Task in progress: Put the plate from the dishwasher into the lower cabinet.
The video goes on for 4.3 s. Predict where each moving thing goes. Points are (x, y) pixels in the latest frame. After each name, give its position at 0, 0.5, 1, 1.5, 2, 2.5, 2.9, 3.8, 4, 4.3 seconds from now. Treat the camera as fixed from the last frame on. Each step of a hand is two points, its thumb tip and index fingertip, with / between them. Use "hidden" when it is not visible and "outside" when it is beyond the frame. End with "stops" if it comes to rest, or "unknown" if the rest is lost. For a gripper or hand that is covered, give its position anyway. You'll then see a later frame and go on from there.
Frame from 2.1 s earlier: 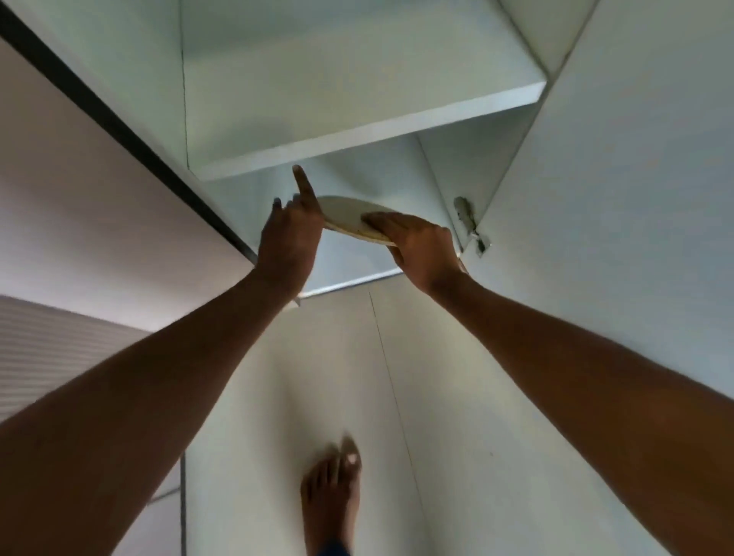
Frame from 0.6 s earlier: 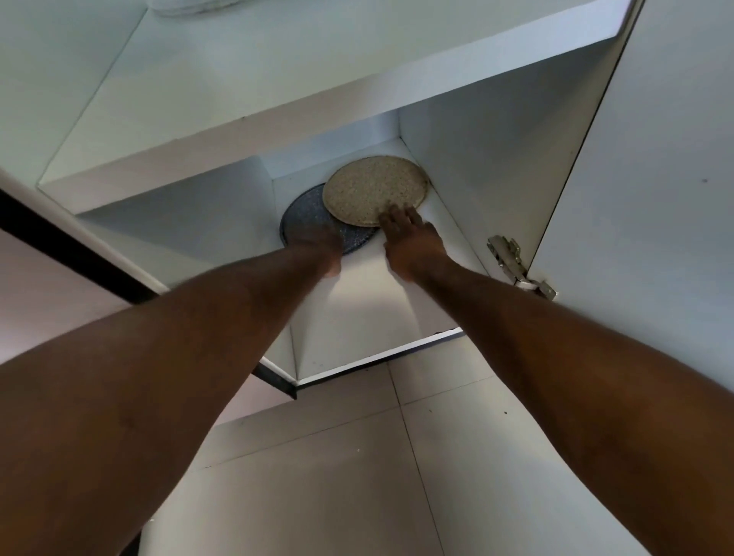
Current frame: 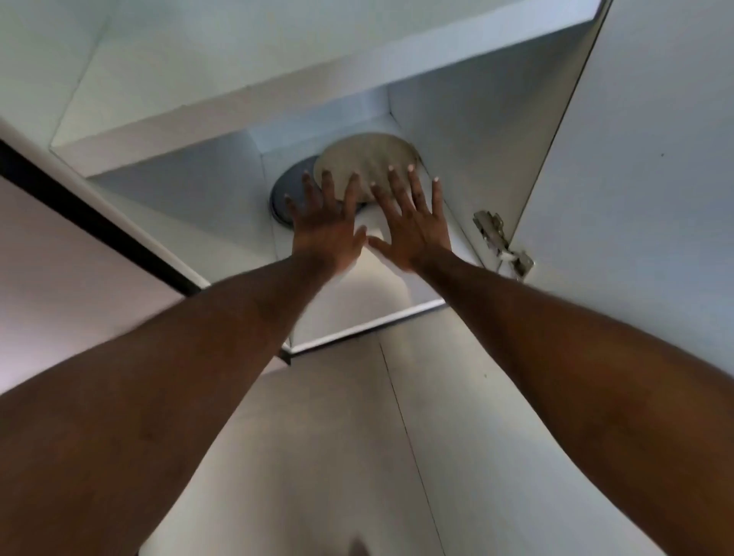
left hand: (367, 234)/(346, 187) (407, 333)/(373, 260) unknown
right hand: (367, 234)/(384, 185) (396, 299)/(430, 238) unknown

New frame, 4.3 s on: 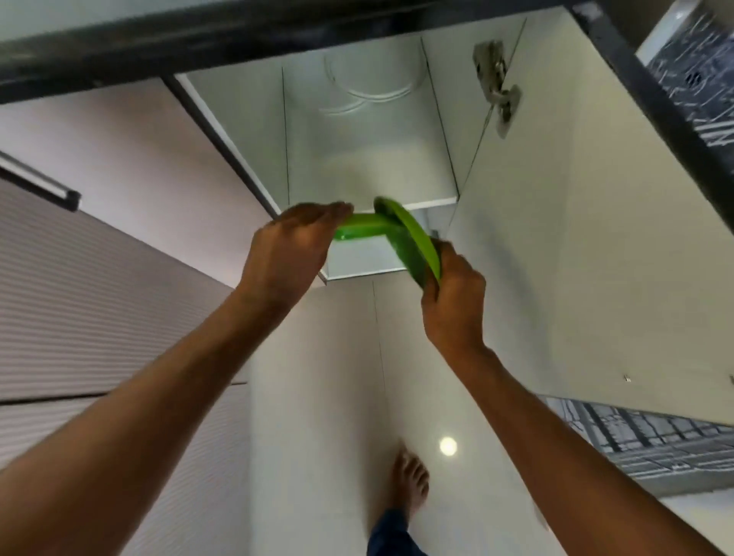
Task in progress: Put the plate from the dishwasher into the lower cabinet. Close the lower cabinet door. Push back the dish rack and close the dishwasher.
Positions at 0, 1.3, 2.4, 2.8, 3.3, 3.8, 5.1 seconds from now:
green plastic plate: (359, 227) (323, 137) (361, 126) (361, 126) hidden hidden hidden
green plastic plate: (409, 241) (397, 132) (458, 116) (458, 116) hidden hidden hidden
cabinet door with black handle: (591, 229) (591, 229) (563, 198) (499, 195) (399, 167) (404, 157) (450, 232)
left hand: (323, 230)/(340, 209) (352, 197)/(342, 156) outside (537, 407)/(529, 344) (313, 284)/(281, 205) (328, 238)/(294, 145) (691, 435)/(688, 472)
right hand: (436, 277)/(431, 245) (383, 187)/(397, 141) outside (487, 359)/(496, 279) (291, 200)/(370, 150) (273, 150)/(344, 114) outside

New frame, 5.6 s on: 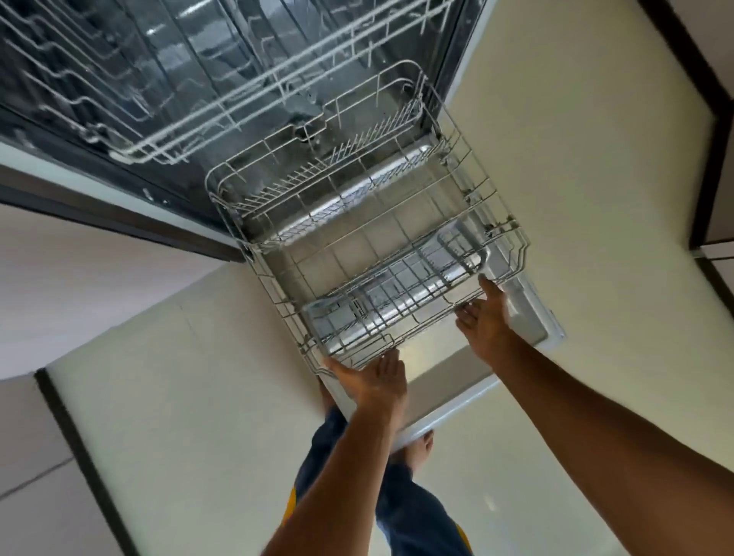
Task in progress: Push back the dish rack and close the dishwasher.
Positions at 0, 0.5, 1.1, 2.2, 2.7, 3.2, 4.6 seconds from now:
wire dish rack: (367, 224) (333, 164) (323, 148) (323, 148) (323, 148) hidden hidden
steel dishwasher door: (404, 292) (404, 292) (404, 292) (396, 298) (463, 308) (440, 153) (341, 41)
left hand: (329, 347)/(389, 360) (268, 229)/(324, 243) (293, 233)/(325, 241) (413, 432)/(432, 422) (437, 457)/(447, 508) (355, 79)/outside outside
right hand: (477, 275)/(461, 295) (401, 158)/(401, 185) (400, 204)/(393, 208) (537, 357)/(505, 366) (627, 347)/(634, 365) (502, 20)/outside outside

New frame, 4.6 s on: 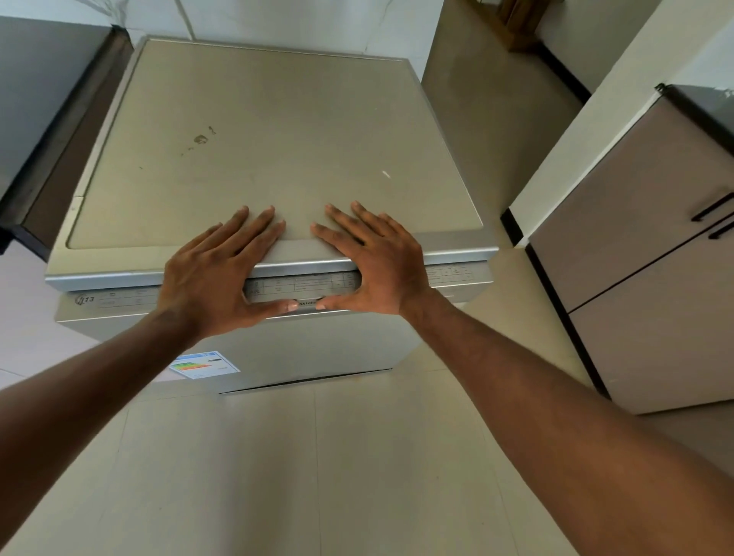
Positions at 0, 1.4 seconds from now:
steel dishwasher door: (292, 332) (301, 281)
left hand: (294, 298)/(273, 213) (278, 200)/(245, 149)
right hand: (318, 301)/(320, 221) (321, 213)/(352, 161)

